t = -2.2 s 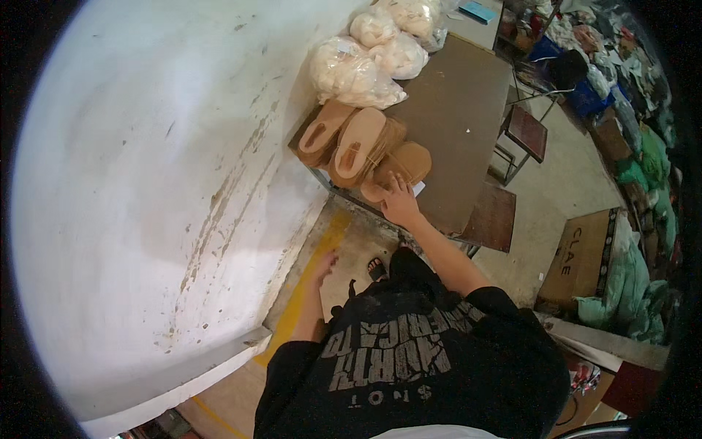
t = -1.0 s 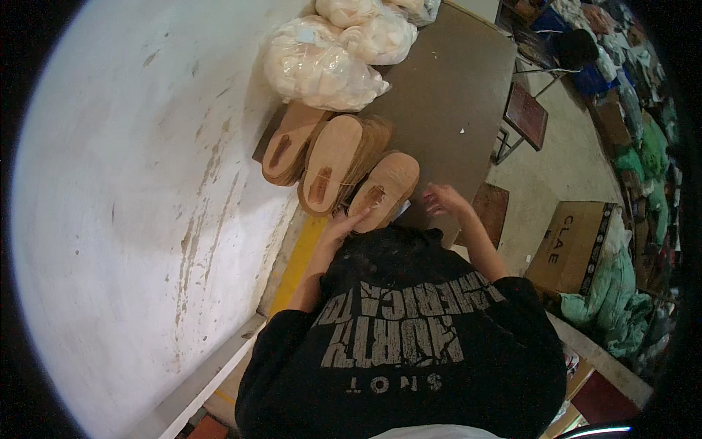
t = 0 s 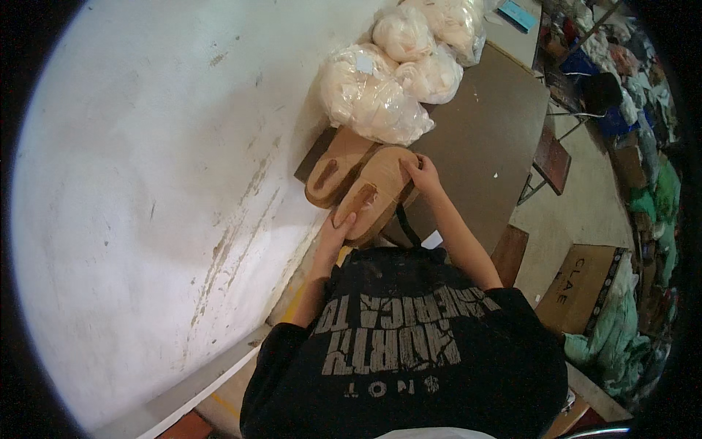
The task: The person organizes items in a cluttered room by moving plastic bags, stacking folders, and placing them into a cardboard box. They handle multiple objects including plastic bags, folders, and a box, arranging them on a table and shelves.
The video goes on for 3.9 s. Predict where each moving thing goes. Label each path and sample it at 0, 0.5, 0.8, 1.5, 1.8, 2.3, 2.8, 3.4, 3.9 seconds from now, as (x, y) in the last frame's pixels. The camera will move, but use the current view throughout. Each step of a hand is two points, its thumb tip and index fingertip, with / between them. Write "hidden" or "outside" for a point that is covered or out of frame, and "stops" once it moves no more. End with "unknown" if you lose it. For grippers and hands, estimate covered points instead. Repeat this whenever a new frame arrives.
short stack of brown insoles: (373, 193) (380, 196) (378, 198) (327, 177) (342, 173) (342, 166) (358, 171) stops
tall stack of brown insoles: (383, 204) (385, 209) (385, 211) (337, 199) (353, 197) (351, 192) (352, 182) stops
small white paper slip: (432, 239) (432, 239) (432, 239) (432, 239) (432, 239) (432, 239) (425, 240) (498, 347) (534, 371)
left hand: (354, 212)/(347, 207) (334, 198)/(341, 207) (348, 199)/(359, 199) (300, 187)/(312, 180) (314, 180)/(332, 173) (306, 181)/(323, 179) (325, 233)/(329, 237) (489, 338)/(497, 333) (527, 363)/(527, 362)
right hand: (400, 156)/(412, 153) (410, 175)/(426, 187) (412, 175)/(424, 188) (353, 154)/(367, 165) (369, 152)/(375, 159) (379, 203)/(392, 195) (423, 243)/(437, 230) (501, 343)/(500, 340) (528, 371)/(527, 369)

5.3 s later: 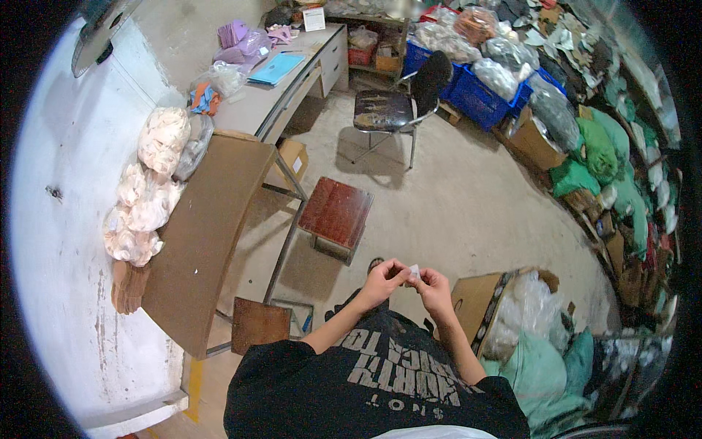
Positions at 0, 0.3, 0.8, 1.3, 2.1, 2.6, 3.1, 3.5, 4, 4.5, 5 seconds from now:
small white paper slip: (414, 272) (423, 189) (414, 108) (361, 78) (256, 101) hidden hidden hidden hidden hidden hidden
large plastic bag of cream pieces: (163, 139) (163, 139) (163, 139) (163, 139) (163, 139) (163, 139) (176, 130) (217, 88) (208, 90) (191, 117) (202, 144)
small round plastic bag of cream pieces: (132, 184) (132, 184) (132, 184) (132, 184) (132, 184) (132, 184) (132, 184) (133, 187) (156, 194) (158, 201) (140, 221)
loose plastic bag of pale cutouts: (158, 201) (158, 201) (158, 201) (158, 201) (158, 201) (158, 201) (158, 201) (165, 198) (197, 201) (204, 210) (189, 229)
left hand: (407, 272)/(409, 271) (423, 187)/(435, 189) (417, 105)/(423, 114) (353, 82)/(365, 83) (247, 112)/(254, 108) (246, 139)/(247, 135) (195, 174)/(190, 180) (158, 185)/(137, 194) (169, 204)/(169, 219) (166, 212)/(169, 224) (144, 238)/(149, 244)
right hand: (410, 280)/(410, 279) (420, 199)/(416, 202) (416, 120)/(415, 126) (363, 92)/(358, 94) (280, 68)/(281, 73) (180, 101)/(180, 104) (188, 112)/(191, 112) (218, 76)/(221, 70) (208, 84)/(209, 82) (164, 136)/(166, 138) (158, 167)/(155, 161)

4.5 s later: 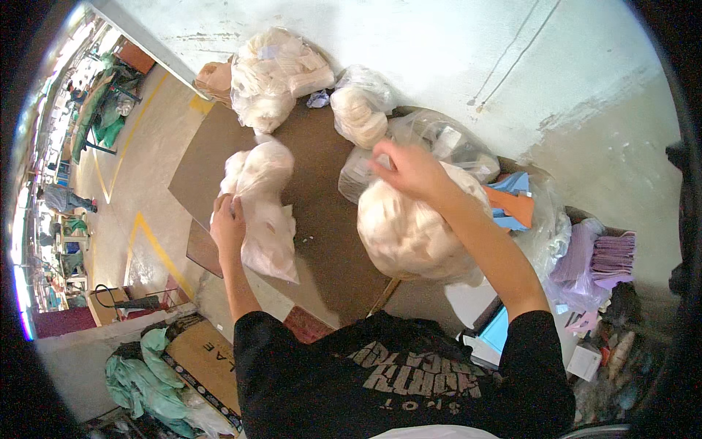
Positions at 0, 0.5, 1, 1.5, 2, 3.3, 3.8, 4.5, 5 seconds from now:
large plastic bag of cream pieces: (419, 225) (393, 217) (391, 220) (384, 237) (385, 236) (388, 227) stops
wide plastic bag of cream pads: (274, 75) (274, 75) (274, 75) (272, 61) (279, 75) (258, 92) (259, 90) (255, 94) (295, 140)
small round plastic bag of cream pieces: (261, 168) (256, 119) (291, 89) (302, 88) (325, 104) (279, 124) (276, 128) (279, 136) (309, 207)
loose plastic bag of pale cutouts: (269, 236) (256, 203) (277, 152) (286, 147) (291, 166) (242, 164) (235, 160) (241, 174) (255, 265)
clear bag of stacked cream pads: (361, 108) (360, 106) (362, 111) (392, 134) (392, 133) (394, 128) (396, 129) (397, 125) (399, 116)
white fabric cutout: hidden (310, 198) (326, 163) stops
left hand: (237, 198)/(232, 197) (219, 149)/(225, 149) (265, 106)/(262, 106) (270, 98)/(245, 97) (271, 108)/(265, 119) (249, 99)/(238, 112) (259, 96)/(240, 109) (247, 116)/(242, 125) (229, 183)/(235, 196)
right hand: (371, 169)/(383, 161) (368, 119)/(392, 101) (370, 127)/(380, 116) (402, 165)/(408, 168) (406, 163)/(408, 161) (411, 156)/(411, 152) (412, 157)/(412, 155) (411, 154)/(415, 150) (410, 143)/(415, 143)

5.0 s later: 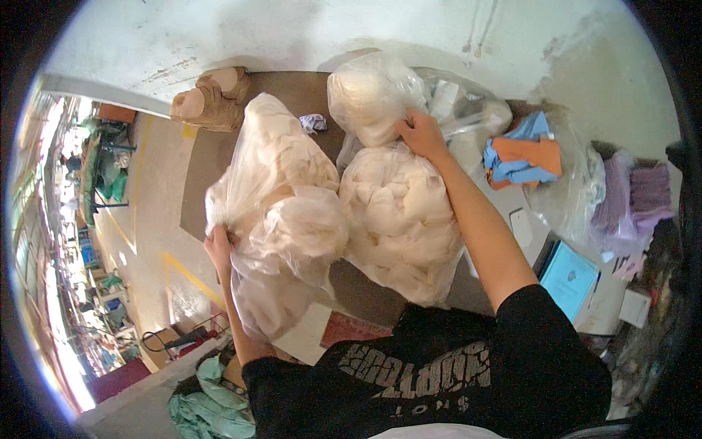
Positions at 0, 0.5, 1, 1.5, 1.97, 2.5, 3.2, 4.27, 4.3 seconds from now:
large plastic bag of cream pieces: (400, 219) (466, 296) (543, 345) (488, 434) outside outside outside outside outside
wide plastic bag of cream pads: (271, 159) (234, 182) (258, 59) (550, 97) (618, 314) (629, 371) hidden hidden hidden
small round plastic bag of cream pieces: (305, 225) (286, 279) (383, 145) (563, 296) (568, 395) (570, 430) hidden outside outside
loose plastic bag of pale cutouts: (271, 294) (270, 355) (255, 272) (353, 320) (504, 346) (530, 374) hidden hidden hidden
clear bag of stacked cream pads: (374, 97) (555, 221) (605, 384) outside outside outside outside outside outside
left hand: (219, 226)/(229, 237) (220, 291)/(232, 299) (265, 249)/(278, 258) (507, 331)/(492, 326) (582, 391)/(571, 383) (598, 427)/(593, 414) unknown
right hand: (396, 124)/(402, 121) (527, 266)/(524, 265) (572, 405)/(579, 402) outside outside outside outside outside outside

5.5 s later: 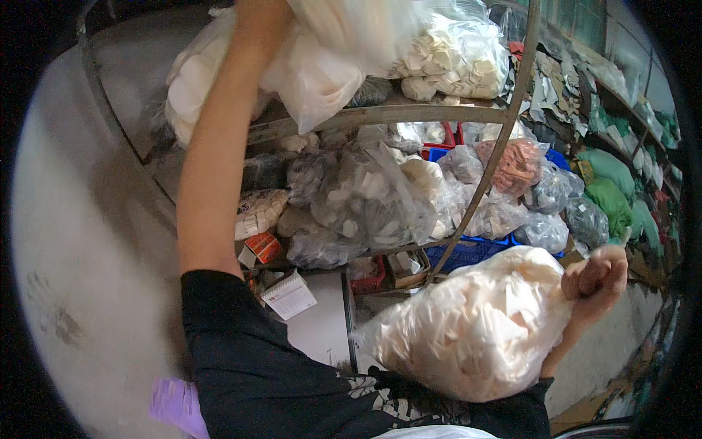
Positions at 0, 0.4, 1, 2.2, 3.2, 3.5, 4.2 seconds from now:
large plastic bag of cream pieces: (477, 324) (513, 317) (554, 160) hidden hidden hidden hidden
small round plastic bag of cream pieces: hidden (419, 338) (419, 338) (419, 338) (425, 343) (422, 352) (412, 347)
clear bag of stacked cream pads: (356, 24) (307, 26) (262, 22) hidden hidden hidden hidden
left hand: outside (268, 22)/(271, 0) (454, 141)/(485, 98) (379, 157)/(380, 150) (421, 351)/(422, 350) (415, 359)/(414, 357) (393, 341)/(396, 345)
right hand: (627, 262)/(599, 256) (658, 307)/(639, 314) unknown

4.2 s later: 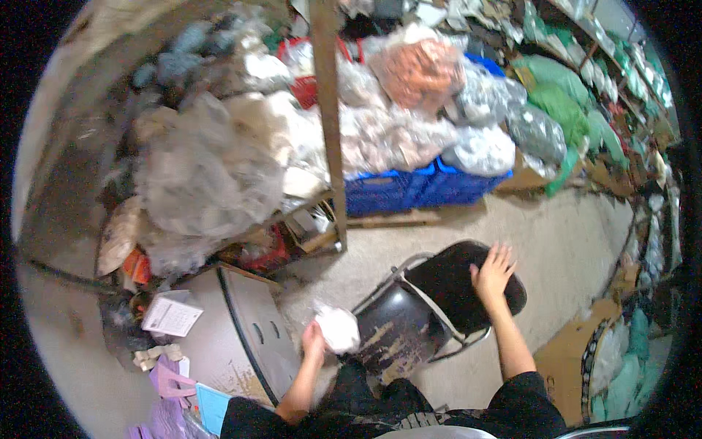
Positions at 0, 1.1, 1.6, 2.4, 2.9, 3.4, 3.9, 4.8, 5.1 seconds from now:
light blue folder: (214, 408) (214, 408) (214, 408) (214, 408) (236, 420) (247, 432) (277, 416) outside outside
light blue folder with dark spine: hidden outside outside outside outside outside outside outside (281, 438)
blue pen: hidden hidden hidden hidden hidden hidden hidden (249, 399) (189, 355)
left hand: (314, 321)/(321, 322) (204, 412)/(204, 407) (205, 424)/(205, 419) outside outside outside outside outside outside

